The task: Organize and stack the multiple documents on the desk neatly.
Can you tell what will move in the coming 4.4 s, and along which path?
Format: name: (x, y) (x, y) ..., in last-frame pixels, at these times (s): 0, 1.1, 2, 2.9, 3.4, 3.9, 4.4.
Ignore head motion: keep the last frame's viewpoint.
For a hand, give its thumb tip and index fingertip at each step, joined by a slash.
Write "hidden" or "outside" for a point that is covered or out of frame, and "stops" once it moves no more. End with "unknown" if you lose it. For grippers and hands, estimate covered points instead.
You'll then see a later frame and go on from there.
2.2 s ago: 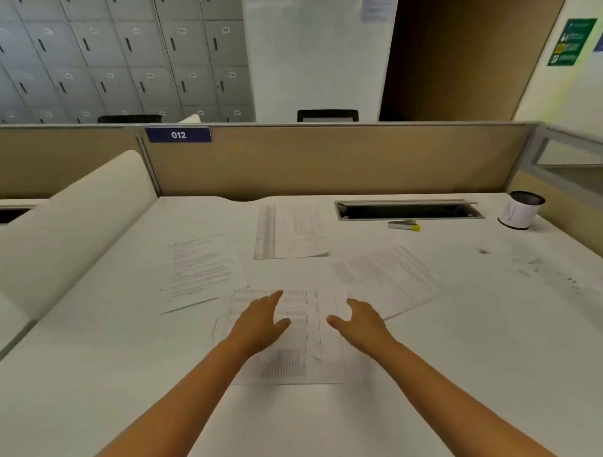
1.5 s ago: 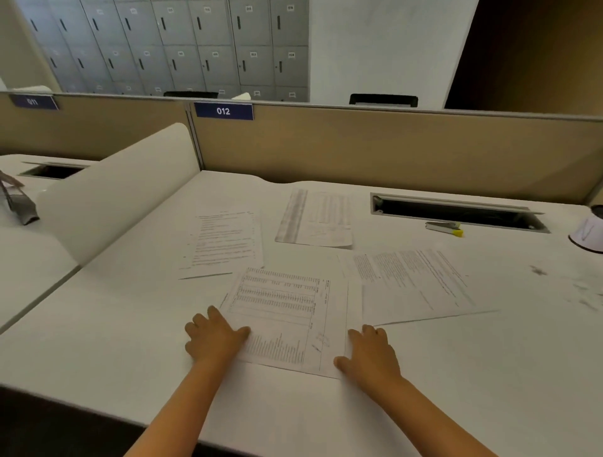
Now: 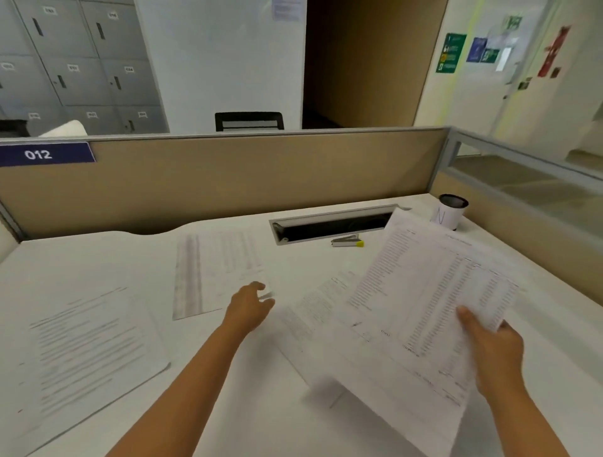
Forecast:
printed table sheet with signature: (419, 325) (399, 323) (306, 302) (300, 312) (277, 316) (278, 333) (300, 380)
sheet with numbered text list: (85, 358) (85, 358) (85, 358) (85, 358) (96, 349) (64, 293) (231, 287)
left hand: (273, 299)/(262, 285) (259, 363)/(273, 352) (269, 332)/(260, 309) (87, 359)/(68, 361) (70, 363)/(18, 380) outside/(13, 337) (174, 322)/(182, 309)
right hand: (457, 306)/(461, 299) (427, 301)/(425, 290) (343, 287)/(345, 275) (314, 304)/(320, 298) (293, 303)/(298, 297) (311, 316)/(305, 300) (304, 312)/(301, 304)

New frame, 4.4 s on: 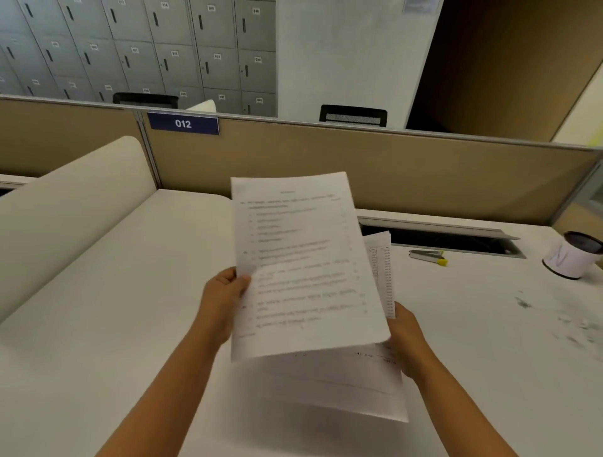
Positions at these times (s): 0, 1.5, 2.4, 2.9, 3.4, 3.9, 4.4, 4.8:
sheet with numbered text list: (301, 266) (361, 278) (364, 274) (357, 279) (358, 325) (428, 266) hidden hidden
table sheet with gray stripe: (279, 237) (279, 237) (283, 218) (223, 155) (350, 228) (360, 270) (347, 280) (343, 249)
left hand: (249, 280)/(257, 272) (270, 260)/(263, 263) (241, 240)/(246, 246) (199, 220)/(203, 225) (281, 271)/(284, 276) (297, 303)/(287, 287) (304, 285)/(307, 276) (301, 268)/(296, 259)
right hand: (364, 310)/(363, 302) (399, 277)/(399, 269) (397, 269)/(397, 263) (393, 276)/(391, 265) (390, 282)/(389, 276) (398, 281)/(388, 274) (415, 269)/(377, 272) (373, 268)/(374, 260)

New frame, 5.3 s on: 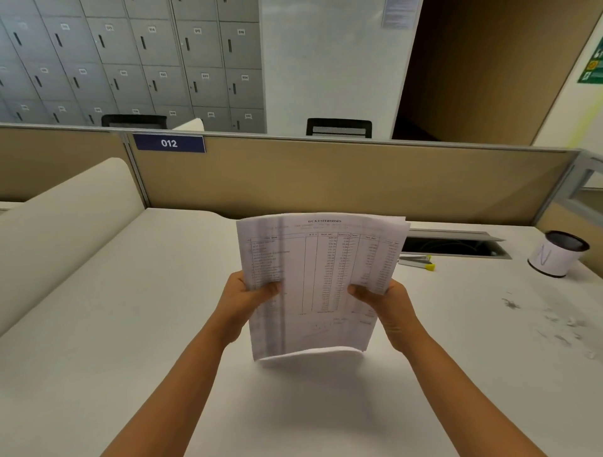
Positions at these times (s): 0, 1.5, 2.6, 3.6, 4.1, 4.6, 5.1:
table sheet with gray stripe: (316, 283) (291, 263) (324, 281) (329, 300) (335, 299) (337, 298) (311, 312)
left hand: (286, 278)/(282, 265) (276, 280)/(268, 274) (252, 285)/(257, 276) (260, 316)/(266, 302) (265, 320)/(270, 305) (276, 330)/(284, 320) (272, 352)/(272, 342)
right hand: (344, 281)/(354, 271) (370, 301)/(378, 301) (378, 302)/(380, 288) (379, 329)/(380, 321) (382, 341)/(385, 326) (404, 314)/(404, 309) (401, 309)/(409, 300)

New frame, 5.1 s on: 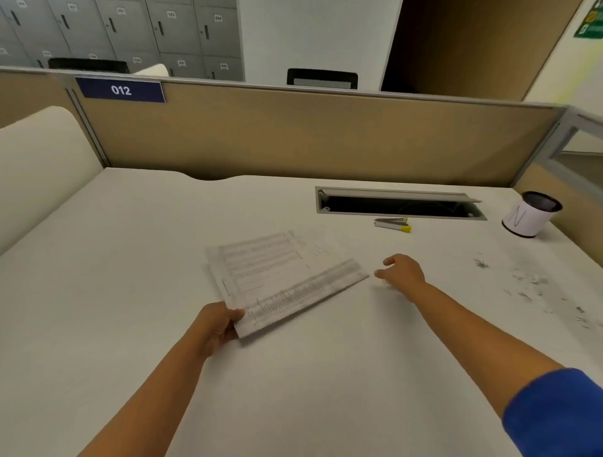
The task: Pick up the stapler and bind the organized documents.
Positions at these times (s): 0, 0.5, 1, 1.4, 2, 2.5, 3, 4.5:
table sheet with gray stripe: (285, 275) (275, 261) (276, 261) (277, 260) (283, 287) (290, 290) (293, 296) (293, 283)
yellow and gray stapler: (393, 224) (388, 221) (388, 220) (377, 231) (335, 346) (318, 397) (293, 401) (319, 378)
left hand: (244, 316)/(244, 306) (246, 303)/(242, 296) (248, 303)/(244, 295) (250, 301)/(248, 293) (262, 340)/(261, 328) (273, 336)/(269, 328) (275, 332)/(278, 327) (276, 313)/(279, 310)
right hand: (375, 271)/(385, 262) (395, 235)/(392, 226) (398, 227)/(396, 221) (368, 231)/(379, 218) (344, 301)/(310, 319) (318, 351)/(307, 371) (293, 352)/(282, 369) (320, 326)/(307, 348)

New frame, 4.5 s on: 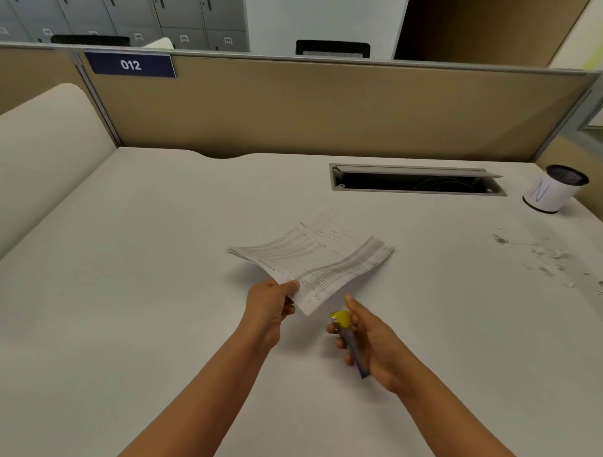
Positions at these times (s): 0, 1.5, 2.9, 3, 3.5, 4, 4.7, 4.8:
table sheet with gray stripe: (313, 256) (322, 302) (312, 286) (311, 279) (313, 211) (325, 212) (310, 227) (307, 232)
yellow and gray stapler: (351, 341) (378, 251) (394, 266) (391, 263) (356, 280) (419, 240) (403, 276) (404, 274)
left hand: (296, 285)/(299, 283) (312, 260)/(321, 267) (290, 234)/(300, 238) (280, 218)/(289, 212) (369, 233)/(350, 220) (277, 180)/(290, 182) (258, 192)/(267, 188) (259, 195)/(266, 190)
right hand: (341, 297)/(328, 318) (336, 258)/(340, 249) (359, 274)/(374, 277) (359, 266)/(373, 273) (336, 248)/(330, 241) (389, 230)/(404, 218) (371, 263)/(369, 270) (373, 261)/(373, 270)

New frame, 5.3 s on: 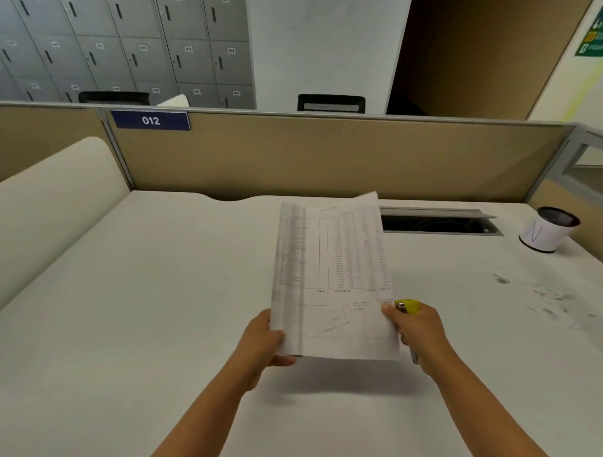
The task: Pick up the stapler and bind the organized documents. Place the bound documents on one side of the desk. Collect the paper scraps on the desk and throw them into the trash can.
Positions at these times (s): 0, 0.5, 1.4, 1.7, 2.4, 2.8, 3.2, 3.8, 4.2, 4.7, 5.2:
table sheet with gray stripe: (334, 281) (298, 264) (293, 226) stops
yellow and gray stapler: (408, 311) (364, 295) (331, 235) (343, 238) (420, 266) (397, 250) (386, 247) stops
left hand: (283, 335)/(288, 312) (250, 303)/(253, 297) (256, 298)/(255, 282) (256, 298)/(254, 285) (337, 315)/(329, 306) (339, 306)/(332, 290) (340, 305)/(332, 288) (342, 304)/(332, 287) (339, 305)/(330, 291) (332, 313)/(329, 299) (469, 335)/(457, 319)
right hand: (384, 305)/(389, 314) (352, 301)/(361, 301) (327, 243)/(331, 245) (332, 240)/(335, 247) (411, 271)/(421, 271) (396, 253)/(396, 250) (382, 253)/(383, 245) (387, 247)/(383, 229) (416, 281)/(412, 264) (530, 352)/(522, 336) outside

